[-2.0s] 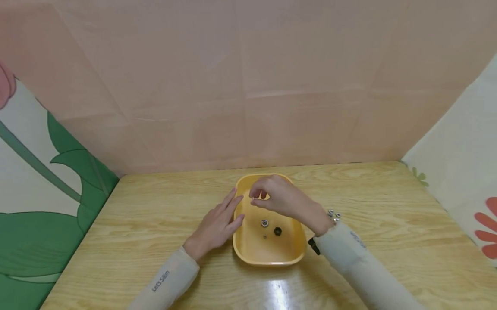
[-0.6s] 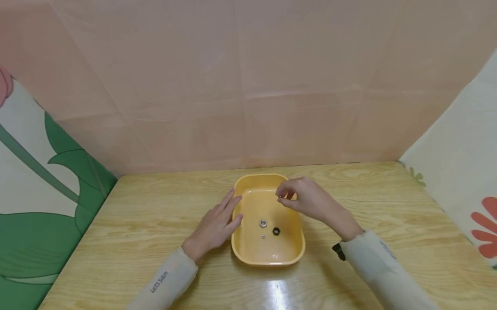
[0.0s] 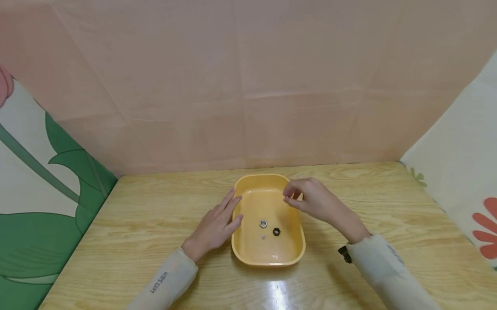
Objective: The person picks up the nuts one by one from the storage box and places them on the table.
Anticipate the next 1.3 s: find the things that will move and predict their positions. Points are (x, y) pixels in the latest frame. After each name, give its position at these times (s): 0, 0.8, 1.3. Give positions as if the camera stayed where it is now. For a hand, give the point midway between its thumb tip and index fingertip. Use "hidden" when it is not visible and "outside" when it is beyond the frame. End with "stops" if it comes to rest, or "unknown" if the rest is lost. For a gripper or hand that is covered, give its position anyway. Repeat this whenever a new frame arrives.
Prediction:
tiny silver nut: (284, 197) (304, 200) (321, 203)
right hand: (294, 200) (314, 202) (332, 206)

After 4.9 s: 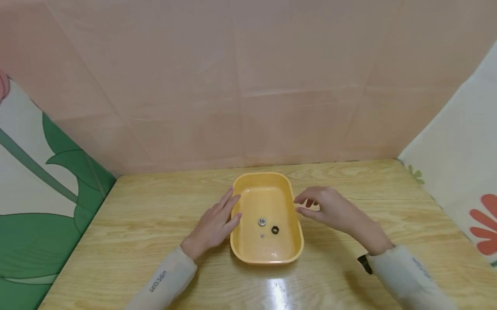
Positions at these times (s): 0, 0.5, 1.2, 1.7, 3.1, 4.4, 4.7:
right hand: (305, 208) (297, 210) (288, 218) (285, 225) (284, 232) (280, 227) (280, 223)

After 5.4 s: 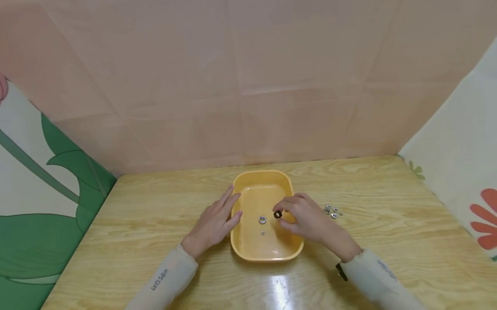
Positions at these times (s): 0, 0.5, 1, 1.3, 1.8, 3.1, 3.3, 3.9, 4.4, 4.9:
black hex nut: (277, 214) (284, 210) (289, 207) (294, 205) (300, 205) (318, 208) (323, 210) (336, 211) (342, 214) (346, 215)
right hand: (285, 217) (292, 212) (297, 209) (301, 207) (307, 207) (325, 210) (330, 211) (343, 212) (349, 217) (353, 217)

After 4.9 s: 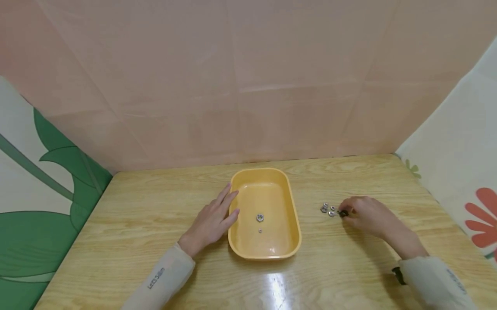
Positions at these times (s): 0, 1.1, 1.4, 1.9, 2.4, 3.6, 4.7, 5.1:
right hand: (350, 215) (350, 214) (346, 212) (333, 210) (323, 208) (300, 207) (283, 218) (279, 221)

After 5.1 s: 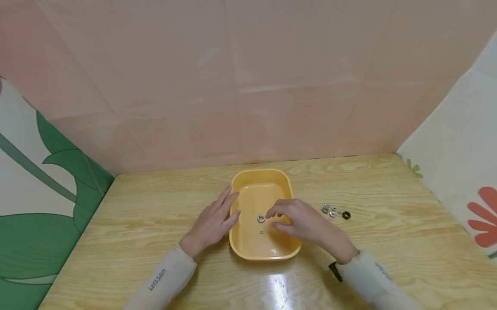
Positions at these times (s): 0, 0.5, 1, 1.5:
right hand: (278, 222) (273, 226) (269, 229) (269, 232)

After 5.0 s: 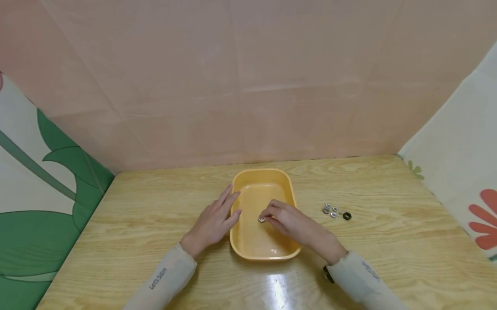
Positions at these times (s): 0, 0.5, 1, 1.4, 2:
tiny silver nut: (265, 219) (269, 216) (278, 214) (290, 209) (310, 210)
right hand: (273, 220) (277, 218) (288, 215) (300, 211) (320, 212)

